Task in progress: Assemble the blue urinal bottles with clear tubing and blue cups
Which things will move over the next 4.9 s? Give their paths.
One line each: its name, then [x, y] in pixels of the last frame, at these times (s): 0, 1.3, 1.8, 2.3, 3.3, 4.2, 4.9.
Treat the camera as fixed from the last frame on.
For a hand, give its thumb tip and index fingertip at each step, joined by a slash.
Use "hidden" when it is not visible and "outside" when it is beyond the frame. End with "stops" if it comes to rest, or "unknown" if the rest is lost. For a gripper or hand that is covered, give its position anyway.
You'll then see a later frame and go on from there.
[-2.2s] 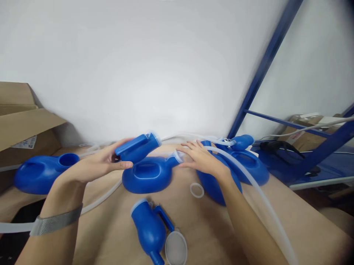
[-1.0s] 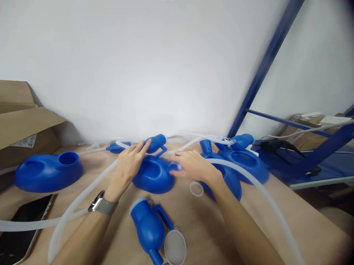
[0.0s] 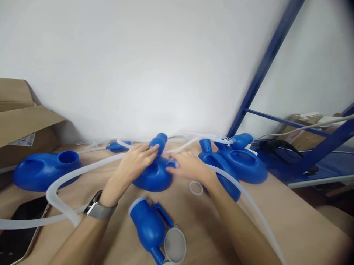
blue urinal bottle: [154, 177] [158, 165] [170, 98] [166, 118] [161, 144] stops
blue cup with handle: [158, 144] [164, 134] [200, 76] [183, 99] [162, 127] stops
clear tube with cap: [53, 193] [104, 200] [118, 121] [76, 120] [63, 105] stops
blue cup with handle: [148, 226] [148, 226] [148, 226] [148, 226] [148, 226] [164, 188] [167, 190]
left hand: [148, 154]/[156, 153] [116, 138]/[119, 110] [118, 135]/[114, 112] [107, 133]/[80, 118] [138, 195]/[144, 173] [158, 191]/[153, 179] [157, 191]/[154, 177]
right hand: [168, 167]/[169, 160] [180, 148]/[183, 150] [206, 99]/[204, 105] unknown

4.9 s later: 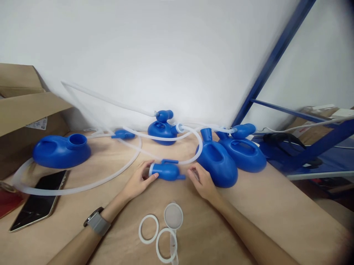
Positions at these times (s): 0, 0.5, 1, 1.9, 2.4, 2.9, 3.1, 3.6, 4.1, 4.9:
blue cup with handle: [166, 172] [167, 172] [162, 163] [159, 159] [157, 160] [153, 160] [151, 169] stops
blue urinal bottle: [218, 163] [218, 163] [213, 160] [248, 199] [201, 168] [197, 169] [197, 169] [197, 169] [201, 168] [200, 168]
small white ring: [195, 174] hidden hidden [276, 186] [215, 153] [193, 152] [179, 160] [172, 155] stops
left hand: [157, 173]/[155, 161] [157, 173]/[156, 164] [153, 167]/[148, 160] [153, 166]/[148, 160] [151, 165]/[149, 158] [152, 170]/[146, 155] [170, 185]/[168, 164] [176, 166]/[179, 148] [178, 164]/[177, 151] [175, 161]/[176, 148]
right hand: [189, 171]/[189, 173] [183, 178]/[182, 173] [216, 154]/[214, 153] [252, 190]/[242, 172] [203, 158]/[196, 147] [181, 153]/[174, 144] [170, 157]/[167, 155] [191, 142]/[183, 137] [196, 157]/[201, 158] [193, 156]/[198, 158]

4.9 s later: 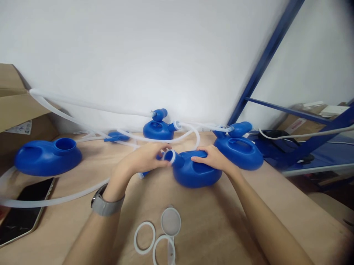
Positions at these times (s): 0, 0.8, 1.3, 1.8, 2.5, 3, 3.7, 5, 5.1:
left hand: [171, 164]/[172, 150] [168, 164]/[172, 157] [169, 165]/[172, 158] [164, 164]/[174, 159] [162, 164]/[178, 154] [165, 165]/[176, 152] [167, 166]/[174, 152] stops

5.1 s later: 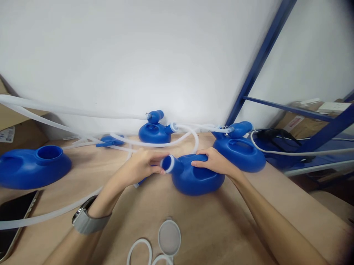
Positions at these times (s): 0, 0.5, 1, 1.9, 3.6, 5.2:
blue cup with handle: [143, 180] [146, 173] [149, 168] [146, 170] [142, 181] [142, 181]
blue urinal bottle: [197, 174] [197, 174] [203, 170] [199, 167] [204, 172] [207, 177]
small white ring: [168, 163] [168, 163] [176, 156] stops
clear tube with cap: [28, 221] [28, 221] [28, 221] [28, 221] [28, 221] [86, 198]
left hand: [165, 172]/[171, 155] [166, 171]/[173, 155] [150, 179]/[152, 155] [137, 187]/[147, 157] [127, 161]/[129, 152] [97, 133]/[89, 132]
right hand: [189, 162]/[194, 164] [189, 162]/[194, 163] [196, 156]/[204, 160] [182, 189]/[177, 174] [185, 160]/[182, 144] [186, 168]/[187, 156]

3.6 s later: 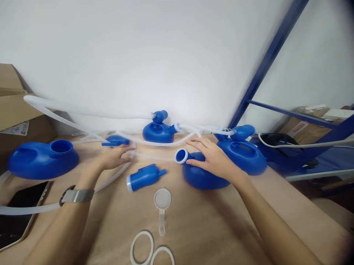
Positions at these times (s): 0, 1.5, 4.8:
clear tube with cap: [40, 209] [92, 191] [70, 153]
left hand: [132, 158]/[133, 149] [104, 130]/[96, 129] [76, 150]/[83, 147]
right hand: [187, 160]/[185, 144] [188, 167]/[189, 156] [185, 164]/[189, 156]

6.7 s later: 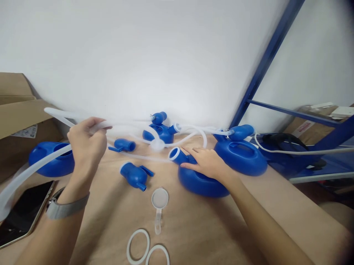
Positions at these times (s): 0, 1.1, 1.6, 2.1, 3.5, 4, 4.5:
clear tube with cap: [58, 153] hidden [51, 166] [51, 247] [73, 150] [77, 167] [70, 150]
right hand: [182, 163]/[183, 148] [188, 151]/[182, 150] [186, 152]/[179, 148] [186, 153]/[177, 145] [187, 153]/[179, 150] [184, 156]/[185, 151] [185, 155]/[186, 154]

